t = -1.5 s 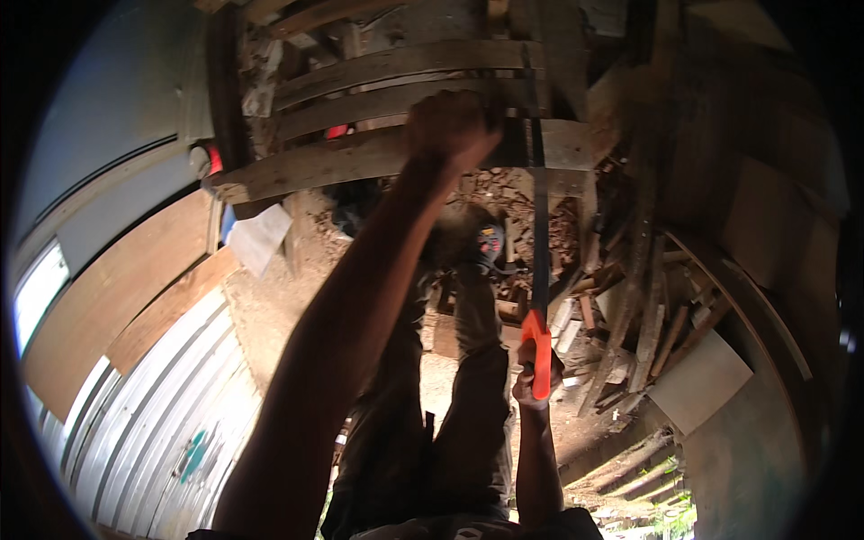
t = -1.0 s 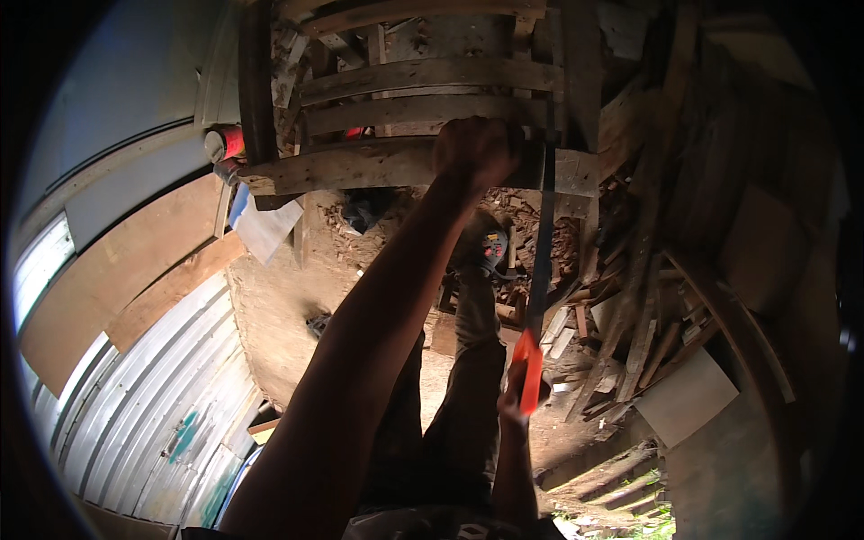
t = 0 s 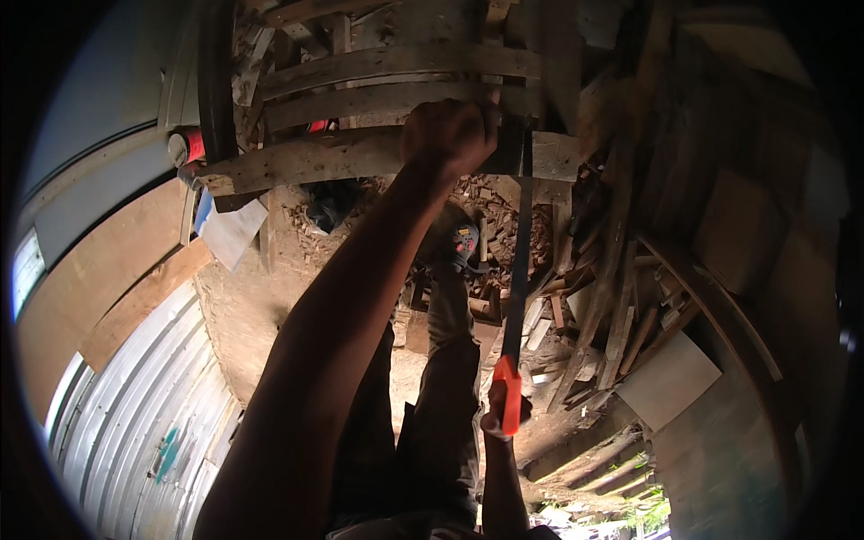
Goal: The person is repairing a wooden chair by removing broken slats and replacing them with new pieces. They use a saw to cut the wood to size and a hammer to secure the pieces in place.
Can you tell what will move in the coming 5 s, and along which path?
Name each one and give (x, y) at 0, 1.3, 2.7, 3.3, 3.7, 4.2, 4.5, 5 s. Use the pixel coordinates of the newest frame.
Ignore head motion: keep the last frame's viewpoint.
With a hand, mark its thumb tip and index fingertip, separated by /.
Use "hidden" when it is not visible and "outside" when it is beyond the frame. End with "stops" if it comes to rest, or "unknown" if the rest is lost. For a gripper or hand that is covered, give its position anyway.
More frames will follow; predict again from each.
hand saw with orange handle: (518, 294) (504, 283) (523, 285) (529, 232) (524, 263) (515, 232) (501, 282) (501, 297)
left hand: (489, 113)/(466, 137) (482, 102)/(455, 136) (481, 104)/(463, 133) (476, 123)/(463, 124) (483, 112)/(464, 123) (475, 107)/(453, 131) (479, 102)/(457, 127) (478, 97)/(455, 129)
right hand: (500, 376)/(503, 358) (487, 360)/(487, 357) (507, 370)/(511, 344) (504, 327)/(512, 321) (509, 344)/(515, 327) (498, 319)/(499, 322) (485, 355)/(494, 336) (486, 366)/(492, 352)

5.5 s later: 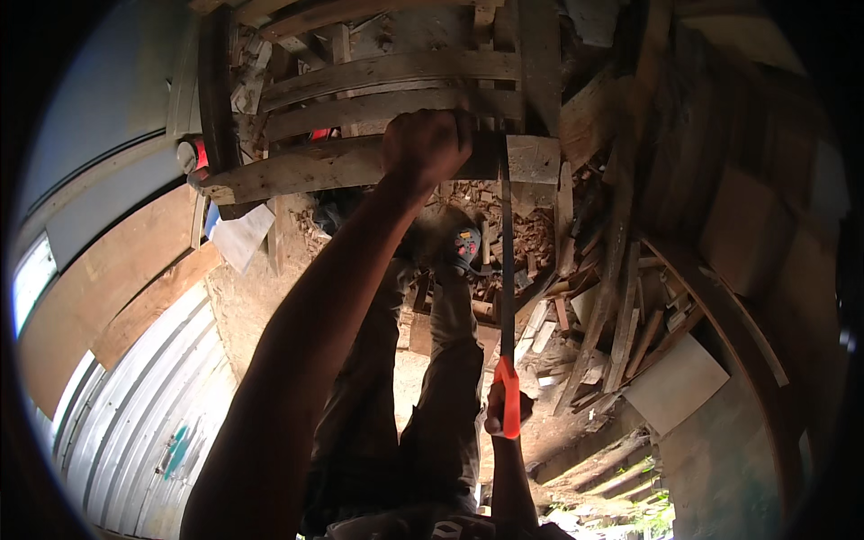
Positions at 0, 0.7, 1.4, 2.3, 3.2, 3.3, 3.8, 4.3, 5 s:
hand saw with orange handle: (508, 297) (513, 163) (512, 284) (507, 296) (518, 283) (528, 234) (513, 175) (515, 149) (510, 297)
left hand: (457, 108)/(441, 141) (463, 108)/(442, 133) (456, 125)/(445, 134) (461, 105)/(442, 134) (469, 107)/(454, 136) (467, 121)/(453, 134) (457, 120)/(450, 123) (463, 115)/(446, 133) (462, 119)/(450, 137)
right hand: (496, 375)/(498, 362) (488, 275)/(488, 285) (495, 355)/(499, 341) (492, 367)/(500, 348) (497, 357)/(506, 342) (504, 335)/(511, 321) (479, 268)/(491, 267) (487, 268)/(493, 267) (493, 372)/(497, 357)

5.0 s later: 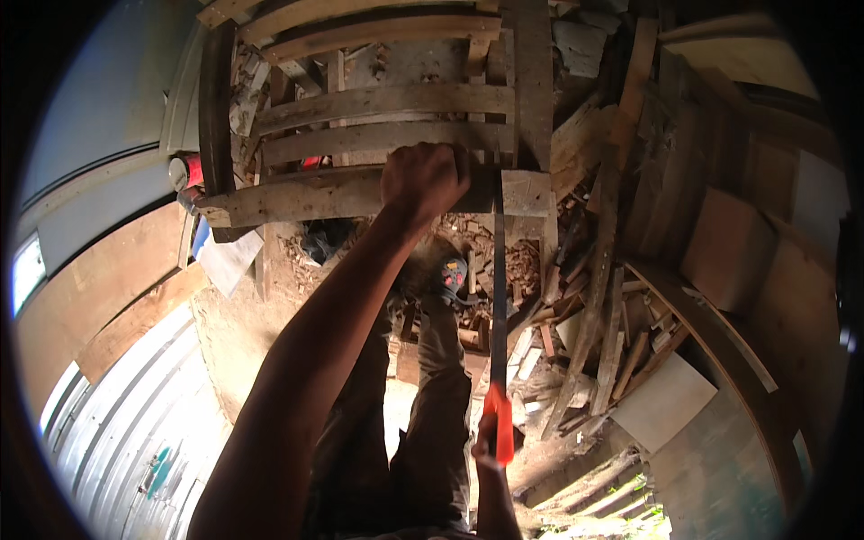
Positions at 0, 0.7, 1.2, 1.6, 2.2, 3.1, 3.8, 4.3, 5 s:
hand saw with orange handle: (499, 327) (503, 221) (498, 234) (495, 200) (479, 331) (489, 291) (499, 225) (503, 202) (488, 276)
left hand: (459, 154)/(446, 171) (463, 152)/(444, 169) (460, 156)/(444, 171) (455, 151)/(436, 170) (455, 147)/(432, 175) (457, 149)/(441, 161) (458, 150)/(442, 163) (457, 158)/(442, 169) (451, 144)/(435, 151)
right hand: (483, 399)/(488, 385) (484, 323)/(485, 321) (478, 339)/(483, 331) (468, 317)/(475, 318) (473, 401)/(473, 395) (476, 376)/(478, 372) (484, 318)/(487, 314) (482, 320)/(487, 319) (461, 365)/(473, 361)

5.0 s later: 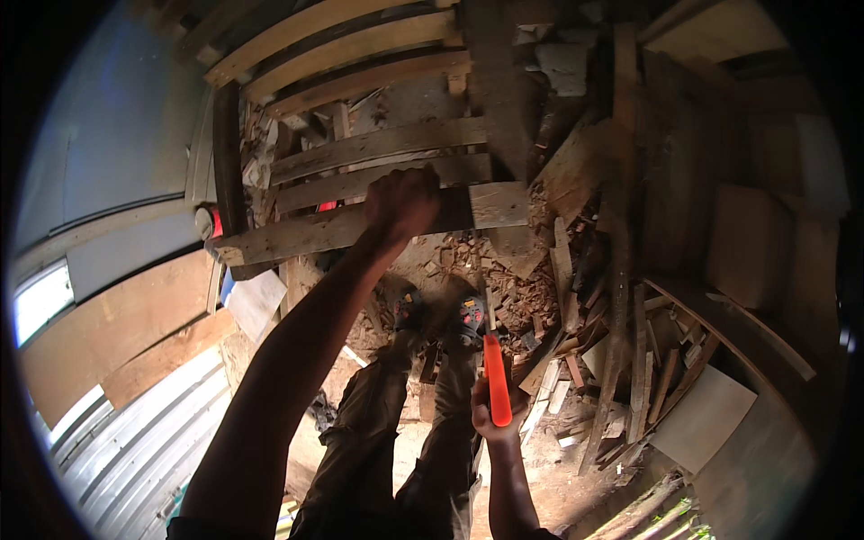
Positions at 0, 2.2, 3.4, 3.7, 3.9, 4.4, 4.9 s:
hand saw with orange handle: (487, 300) (498, 271) (499, 352) (487, 268) (499, 344) (499, 309) (483, 278)
left hand: (433, 175)/(422, 185) (436, 186)/(431, 197) (434, 178)/(420, 197) (435, 171)/(420, 188) (432, 174)/(420, 193) (429, 175)/(419, 186) (421, 171)/(410, 173)
right hand: (467, 391)/(479, 386) (499, 375)/(506, 364) (490, 435)/(493, 430) (475, 363)/(479, 363) (488, 424)/(487, 420) (491, 397)/(497, 389) (481, 372)/(487, 376)

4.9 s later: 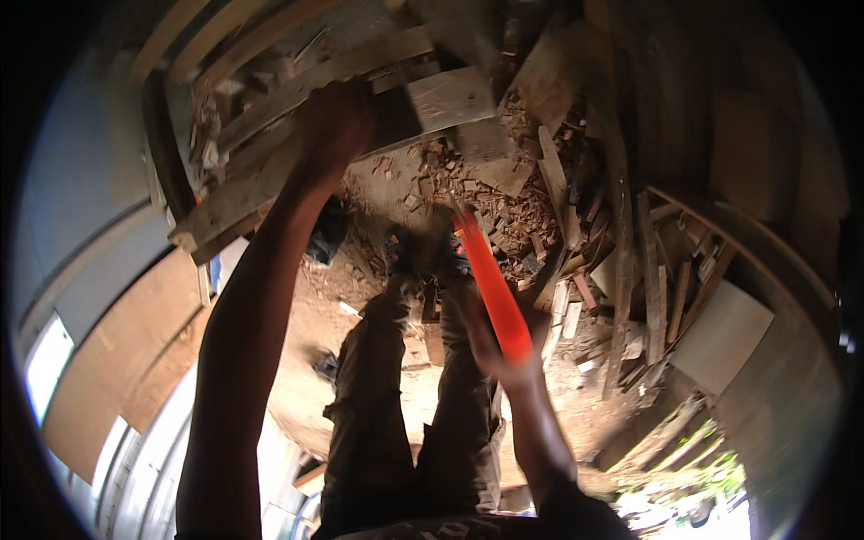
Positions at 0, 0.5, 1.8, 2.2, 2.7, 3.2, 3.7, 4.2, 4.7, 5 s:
hand saw with orange handle: (452, 196) (397, 146) (436, 186) (475, 238) (456, 194) (466, 199) (454, 179) (475, 193) (491, 251) (457, 142)
left hand: (359, 94)/(351, 100) (332, 95)/(325, 94) (363, 84)/(362, 114) (373, 96)/(372, 131) (376, 103)/(374, 132) (381, 109)/(377, 126) (382, 102)/(378, 132) (386, 106)/(380, 125) (385, 118)/(379, 132) (388, 108)/(380, 125)
right hand: (469, 312)/(478, 315) (437, 314)/(443, 283) (438, 281)/(444, 280) (490, 342)/(491, 318) (465, 302)/(469, 303) (472, 312)/(475, 318) (454, 295)/(458, 294) (470, 309)/(473, 313) (490, 355)/(491, 345) (456, 247)/(458, 252)

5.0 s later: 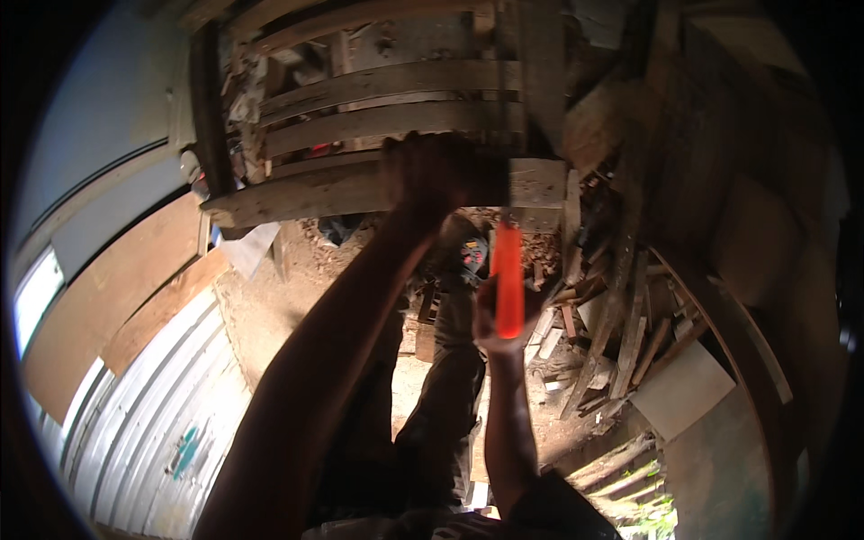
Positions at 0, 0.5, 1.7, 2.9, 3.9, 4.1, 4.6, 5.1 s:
hand saw with orange handle: (509, 196) (504, 221) (506, 221) (503, 340) (447, 304) (458, 234) (455, 263) (442, 292)
left hand: (458, 150)/(444, 160) (459, 146)/(448, 156) (454, 144)/(443, 155) (444, 141)/(433, 149) (410, 109)/(389, 115) (409, 116)/(393, 107) (400, 109)/(386, 96) (388, 104)/(369, 96)
right hand: (486, 290)/(486, 293) (483, 316)/(480, 311) (482, 315)/(488, 311) (480, 387)/(483, 382) (454, 406)/(461, 403) (452, 351)/(466, 341) (450, 373)/(460, 366) (460, 399)/(466, 390)

